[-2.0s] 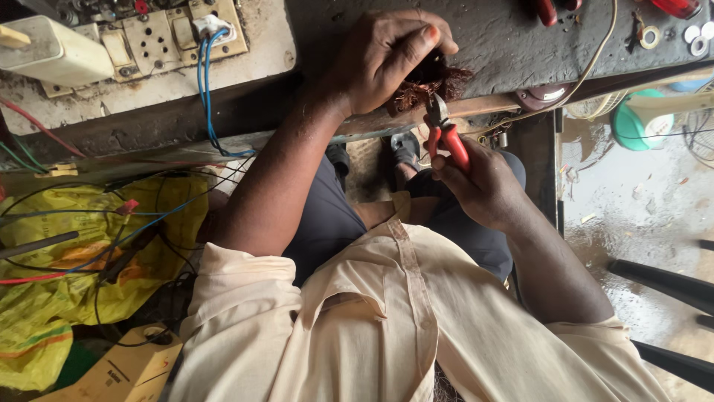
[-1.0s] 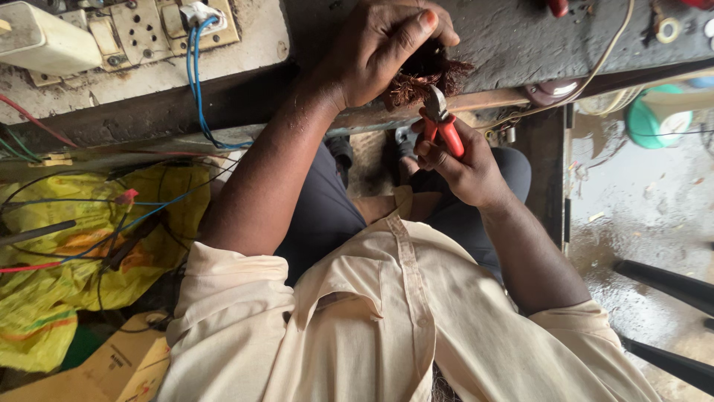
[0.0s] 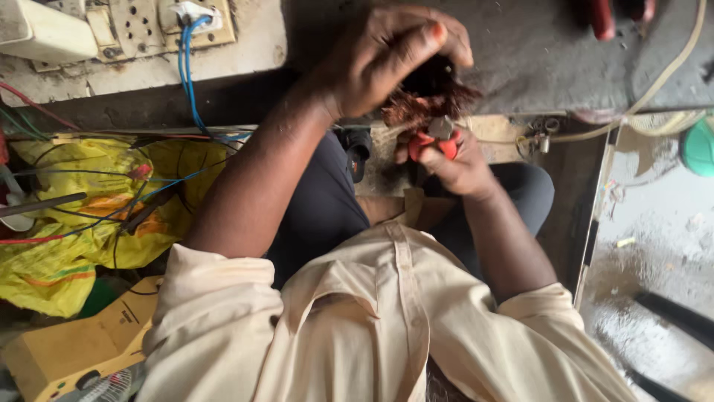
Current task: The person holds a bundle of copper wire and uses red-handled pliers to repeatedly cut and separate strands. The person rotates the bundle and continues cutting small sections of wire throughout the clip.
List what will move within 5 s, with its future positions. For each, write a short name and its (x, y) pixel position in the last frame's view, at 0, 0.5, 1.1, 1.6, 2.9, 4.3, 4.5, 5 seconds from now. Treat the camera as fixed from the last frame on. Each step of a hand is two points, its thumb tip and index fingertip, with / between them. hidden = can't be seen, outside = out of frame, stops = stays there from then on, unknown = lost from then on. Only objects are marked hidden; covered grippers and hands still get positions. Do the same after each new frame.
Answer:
motor stator with copper wire bundle: (428, 89) (423, 89) (413, 91) (418, 90) (415, 98) (419, 97) stops
red-handled cutting pliers: (437, 141) (448, 146) (433, 156) (433, 143) (440, 147) (442, 147) (439, 148) (433, 147)
left hand: (437, 37)/(460, 66) (435, 37)/(457, 59) (421, 38)/(449, 56) (424, 41)/(449, 58) (420, 52)/(444, 61) (420, 46)/(441, 63) (420, 48)/(437, 66) (425, 42)/(445, 65)
right hand: (422, 158)/(411, 147) (454, 200)/(423, 170) (419, 189)/(425, 174) (420, 178)/(425, 152) (434, 190)/(442, 162) (430, 192)/(428, 166) (426, 187)/(425, 161) (431, 192)/(425, 155)

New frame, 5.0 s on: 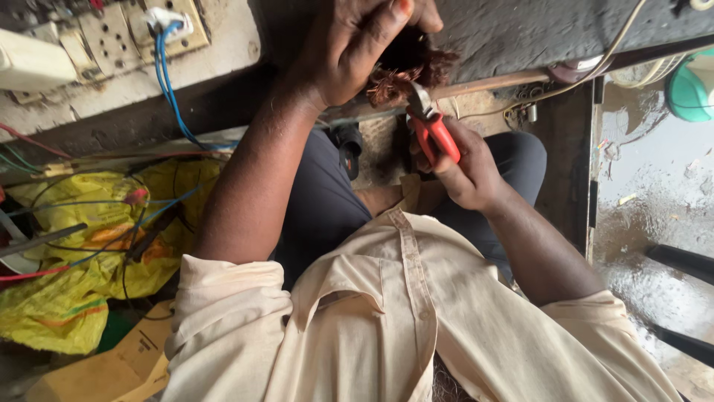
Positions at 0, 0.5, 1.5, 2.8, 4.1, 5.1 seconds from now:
red-handled cutting pliers: (426, 119) (428, 119) (438, 125) (442, 111) (436, 114) (446, 134)
right hand: (431, 165)/(419, 130) (416, 153)/(410, 124) (414, 134)/(413, 116) (434, 141)/(433, 131) (427, 143)/(429, 135) (444, 162)/(443, 140)

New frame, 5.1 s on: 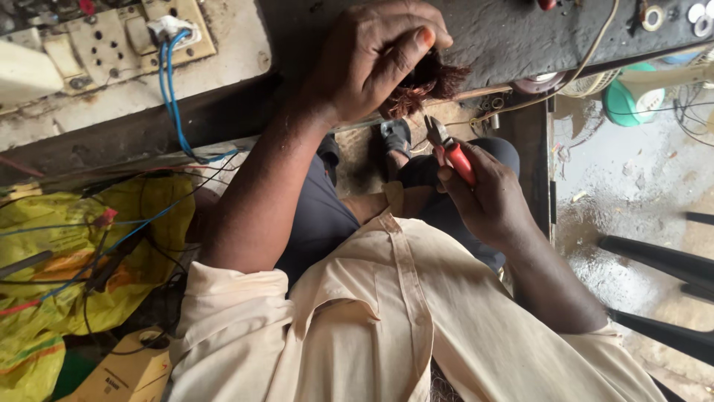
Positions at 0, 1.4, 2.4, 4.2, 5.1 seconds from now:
red-handled cutting pliers: (445, 146) (442, 131) (440, 131) (441, 134) (435, 126)
left hand: (429, 34)/(441, 41) (424, 30)/(439, 38) (430, 24)/(441, 48) (414, 26)/(429, 38) (432, 14)/(444, 35)
right hand: (445, 172)/(442, 151) (435, 160)/(432, 139) (433, 167)/(428, 143) (417, 137)/(426, 109) (430, 155)/(437, 115)

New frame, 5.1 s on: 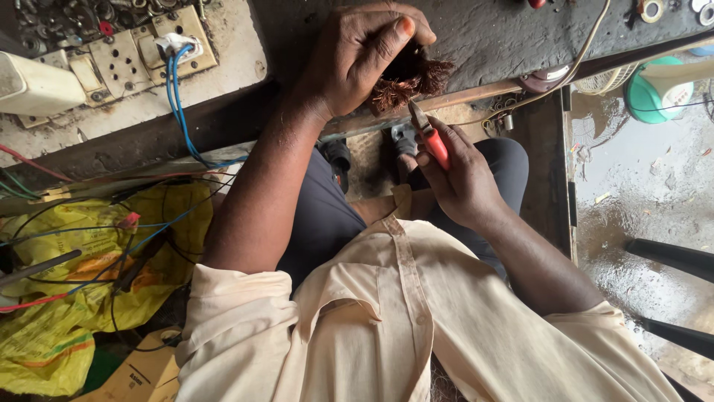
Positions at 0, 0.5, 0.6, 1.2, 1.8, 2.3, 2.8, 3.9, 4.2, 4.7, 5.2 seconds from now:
red-handled cutting pliers: (426, 131) (430, 127) (432, 127) (457, 150) (427, 129) (425, 130) (425, 125) (430, 144) (425, 135) (430, 127) (431, 127)
right hand: (422, 158)/(427, 119) (422, 151)/(432, 111) (423, 151)/(429, 116) (435, 161)/(445, 134) (417, 152)/(419, 131) (418, 154)/(427, 117) (417, 151)/(425, 116) (421, 174)/(421, 156) (420, 166)/(421, 137) (427, 158)/(425, 129) (424, 160)/(427, 137)

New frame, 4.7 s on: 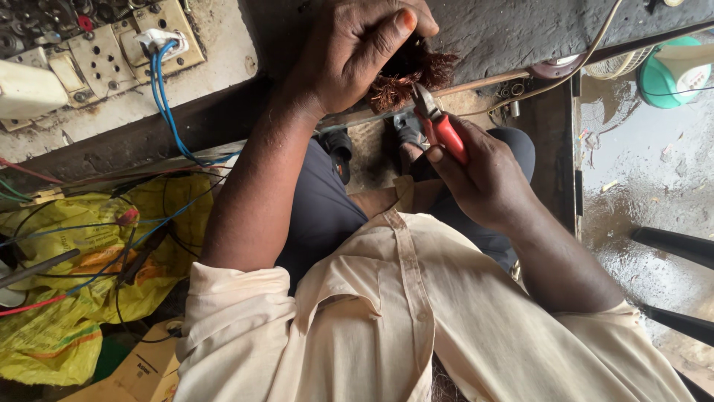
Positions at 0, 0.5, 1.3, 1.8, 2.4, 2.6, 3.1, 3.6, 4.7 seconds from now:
right hand: (431, 151)/(430, 119) (428, 153)/(431, 128) (419, 163)/(415, 134) (411, 144)/(409, 128) (425, 163)/(422, 153) (429, 160)/(424, 154) (439, 154)/(433, 154) (445, 151)/(446, 158) (412, 143)/(414, 123)

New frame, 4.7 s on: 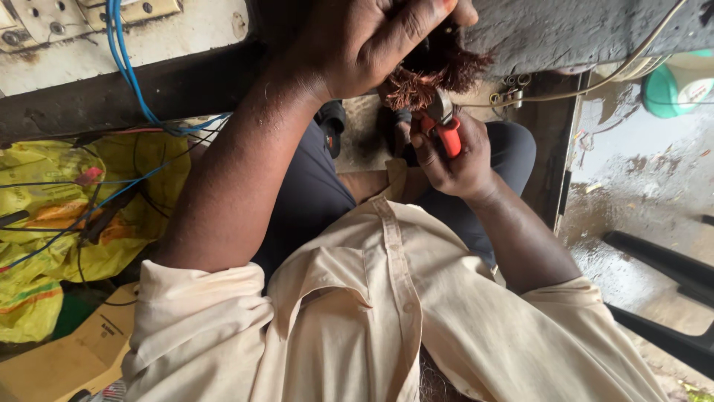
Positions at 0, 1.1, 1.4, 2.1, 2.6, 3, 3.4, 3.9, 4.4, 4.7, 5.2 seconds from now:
motor stator with copper wire bundle: (436, 63) (421, 40) (414, 40) (418, 38) (425, 46) (438, 53) (436, 44) (437, 22) (444, 41) (442, 36) (436, 41)
red-handled cutting pliers: (444, 123) (437, 101) (437, 95) (435, 89) (438, 100) (442, 110) (442, 110) (458, 104) (433, 151) (442, 126) (446, 98)
left hand: (436, 1)/(454, 18) outside outside outside outside outside/(457, 5) outside/(457, 10) outside outside outside outside
right hand: (416, 135)/(422, 113) (429, 141)/(424, 126) (426, 140)/(428, 127) (407, 124)/(411, 104) (416, 121)/(417, 103) (420, 130)/(419, 98) (416, 135)/(416, 115) (442, 150)/(420, 134) (430, 189)/(421, 155) (434, 167)/(433, 147) (432, 146)/(435, 130)

